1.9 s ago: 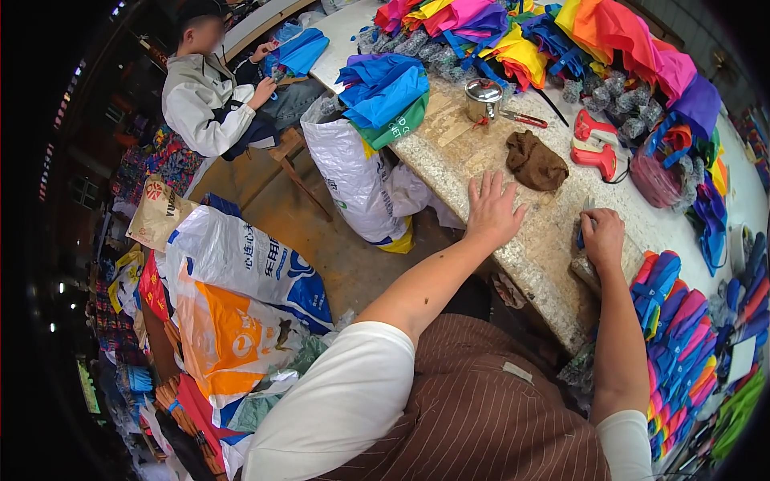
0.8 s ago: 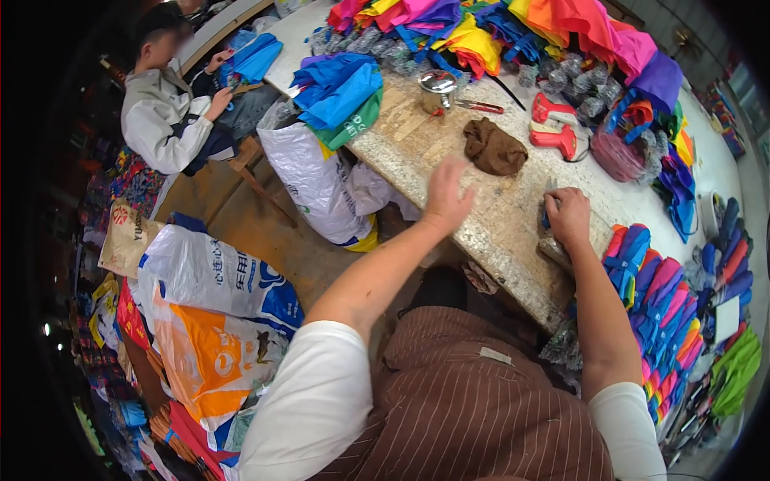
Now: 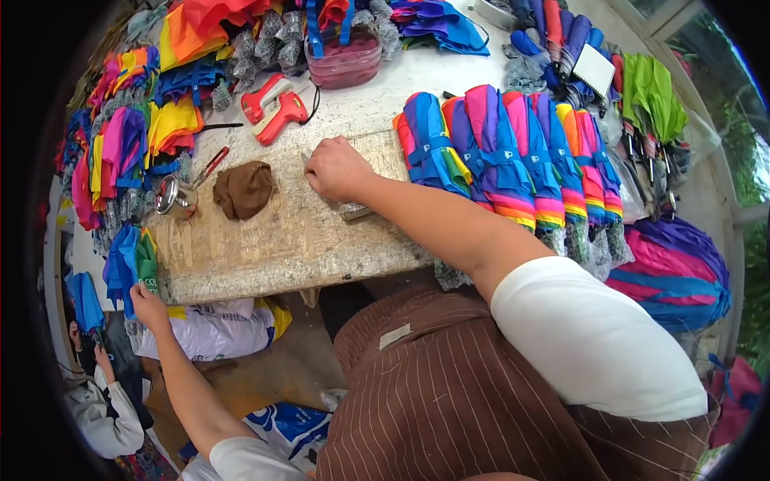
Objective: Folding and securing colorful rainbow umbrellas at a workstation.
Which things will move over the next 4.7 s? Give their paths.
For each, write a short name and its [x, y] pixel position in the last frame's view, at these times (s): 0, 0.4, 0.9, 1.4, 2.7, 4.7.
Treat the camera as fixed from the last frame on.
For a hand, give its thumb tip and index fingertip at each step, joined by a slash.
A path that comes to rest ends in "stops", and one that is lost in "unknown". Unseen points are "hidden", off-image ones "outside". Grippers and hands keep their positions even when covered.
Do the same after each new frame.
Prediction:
rainbow folding umbrella: [130, 265] [142, 310] [283, 307] [330, 186] [170, 368] hidden
left hand: [143, 281]/[139, 282] [77, 311]/[84, 303] unknown
right hand: [312, 175]/[320, 174] [310, 195]/[313, 190] [305, 188]/[276, 213] [365, 106]/[322, 120] [155, 246]/[180, 104] [93, 112]/[103, 120]

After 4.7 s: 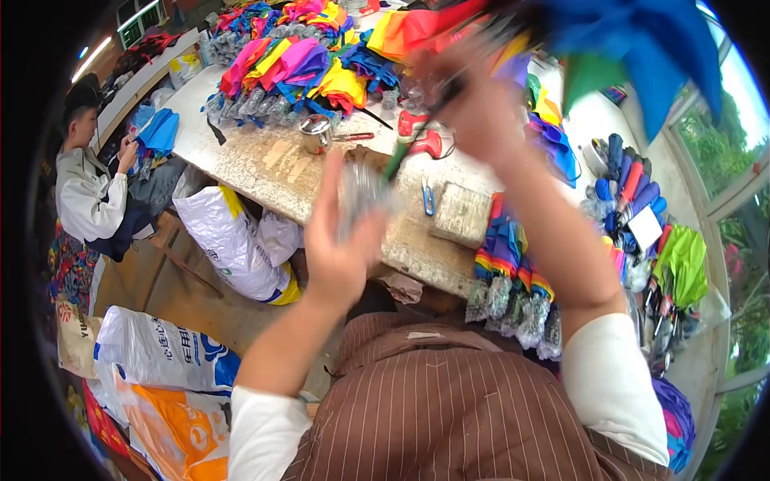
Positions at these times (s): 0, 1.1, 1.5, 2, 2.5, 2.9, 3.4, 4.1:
rainbow folding umbrella: [541, 42] [407, 114] [332, 164] [303, 203] [322, 206] [324, 212] [321, 217] [321, 211]
left hand: [384, 221]/[349, 167] [334, 199]/[354, 191] [306, 227]/[314, 219] [299, 192]/[307, 179] [327, 201]/[313, 175] [348, 195]/[330, 163] [338, 209]/[317, 181] [345, 201]/[333, 186]
right hand: [451, 59]/[440, 63] [426, 144]/[404, 159] [407, 213]/[406, 242] [401, 246]/[399, 263] [438, 221]/[389, 235] [367, 301]/[374, 260] [406, 233]/[407, 229] [443, 231]/[422, 239]

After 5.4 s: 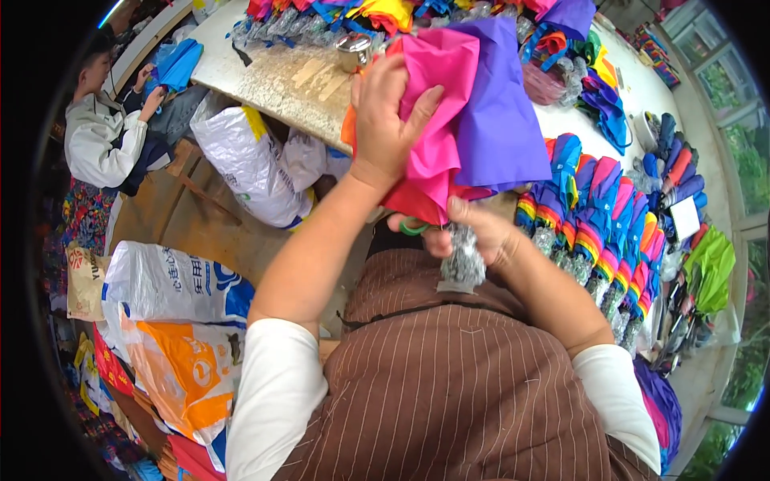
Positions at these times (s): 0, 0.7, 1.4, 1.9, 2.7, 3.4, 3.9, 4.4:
rainbow folding umbrella: [455, 120] [525, 125] [552, 143] [533, 167] [512, 177] [504, 195] [526, 190] [539, 146]
left hand: [438, 91]/[412, 71] [420, 155]/[424, 128] [495, 224]/[469, 126] [476, 331]/[520, 222] [428, 214]/[429, 208] [435, 359]/[511, 291] [281, 50]/outside [275, 22]/outside
right hand: [445, 193]/[419, 206] [541, 188]/[533, 170] [542, 181]/[548, 137] [556, 203]/[562, 165] [555, 183]/[555, 159] [544, 193]/[545, 174] [560, 181]/[559, 163] [569, 145]/[571, 82]

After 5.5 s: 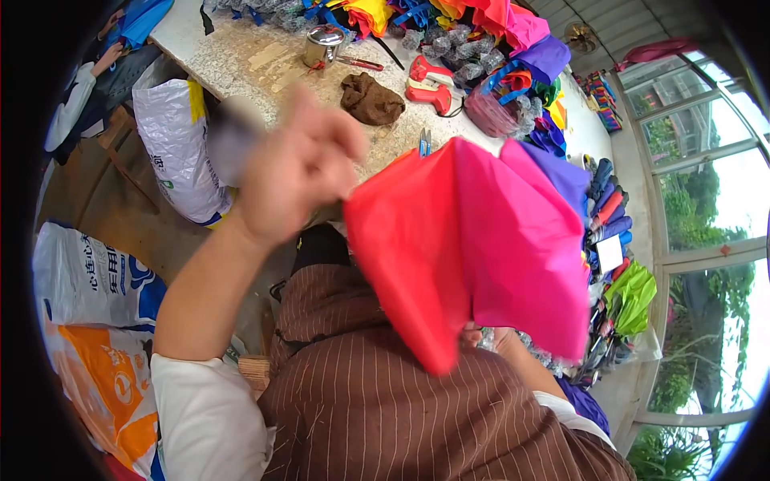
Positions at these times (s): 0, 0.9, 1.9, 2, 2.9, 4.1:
rainbow folding umbrella: [475, 240] [490, 218] [501, 197] [509, 191] [440, 220] [379, 121]
left hand: [348, 141]/[364, 173] [373, 149]/[368, 141] [422, 246]/[429, 233] [402, 289]/[405, 287] [327, 180]/[334, 180] [303, 129]/[376, 113]
right hand: [475, 288]/[448, 284] [488, 287]/[470, 286] [515, 254]/[514, 264] [521, 252]/[519, 263] [495, 239]/[496, 230] [446, 205]/[450, 190]

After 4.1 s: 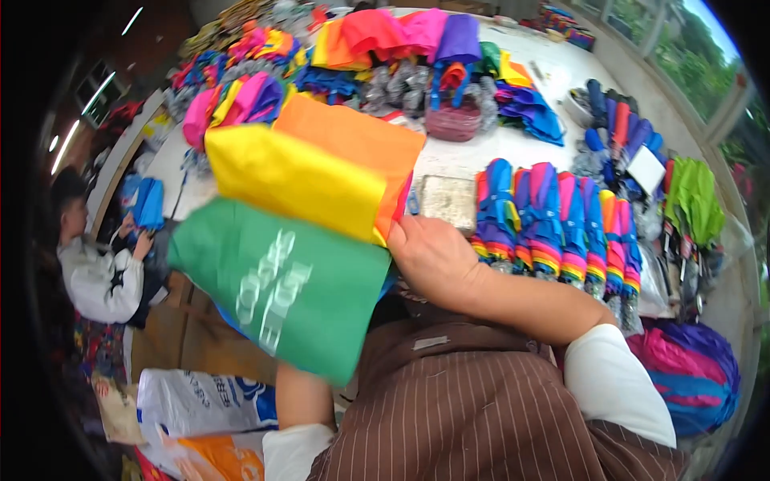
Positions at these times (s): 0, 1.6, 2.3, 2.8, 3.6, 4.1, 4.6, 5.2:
rainbow folding umbrella: [307, 228] [334, 298] [370, 321] [367, 326] [363, 330] [368, 335] [381, 353] [391, 357]
left hand: [264, 264]/[297, 228] [347, 295]/[298, 271] [380, 346]/[351, 310] [368, 345]/[344, 318] [368, 350]/[340, 324] [373, 360]/[344, 337] [377, 379]/[371, 360] [383, 396]/[375, 368]
right hand: [404, 248]/[402, 234] [369, 296]/[394, 286] [431, 304]/[422, 297] [414, 316]/[417, 297] [415, 325]/[414, 311] [420, 347]/[407, 329] [418, 368]/[403, 360] [398, 348]/[384, 328]

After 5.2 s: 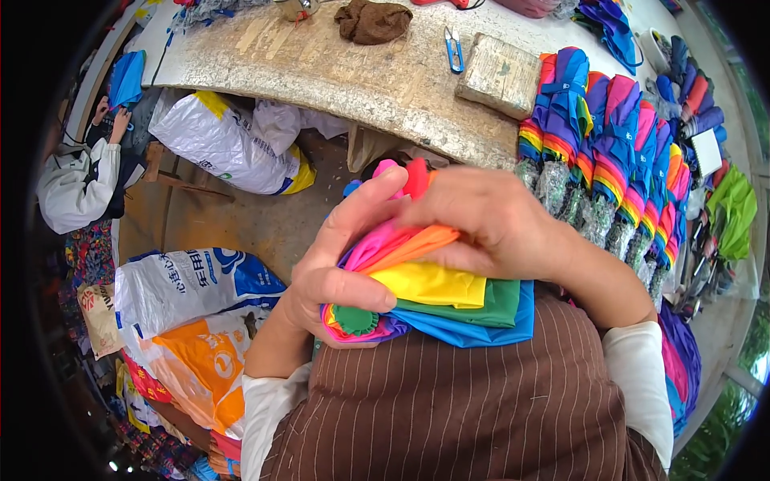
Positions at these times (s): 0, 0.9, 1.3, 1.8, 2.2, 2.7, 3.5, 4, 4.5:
rainbow folding umbrella: [409, 277] [408, 93] [495, 170] [431, 140] [399, 139] [416, 31] [374, 119] [373, 108] [570, 87]
left hand: [386, 334]/[382, 291] [440, 12]/outside unknown
right hand: [420, 262]/[407, 228] [431, 220]/[365, 142] [498, 294]/[389, 194] [449, 226]/[399, 161] [422, 209]/[410, 134] [378, 173]/[392, 203] [423, 109]/[418, 72] [387, 182]/[405, 100] [549, 81]/[563, 54]

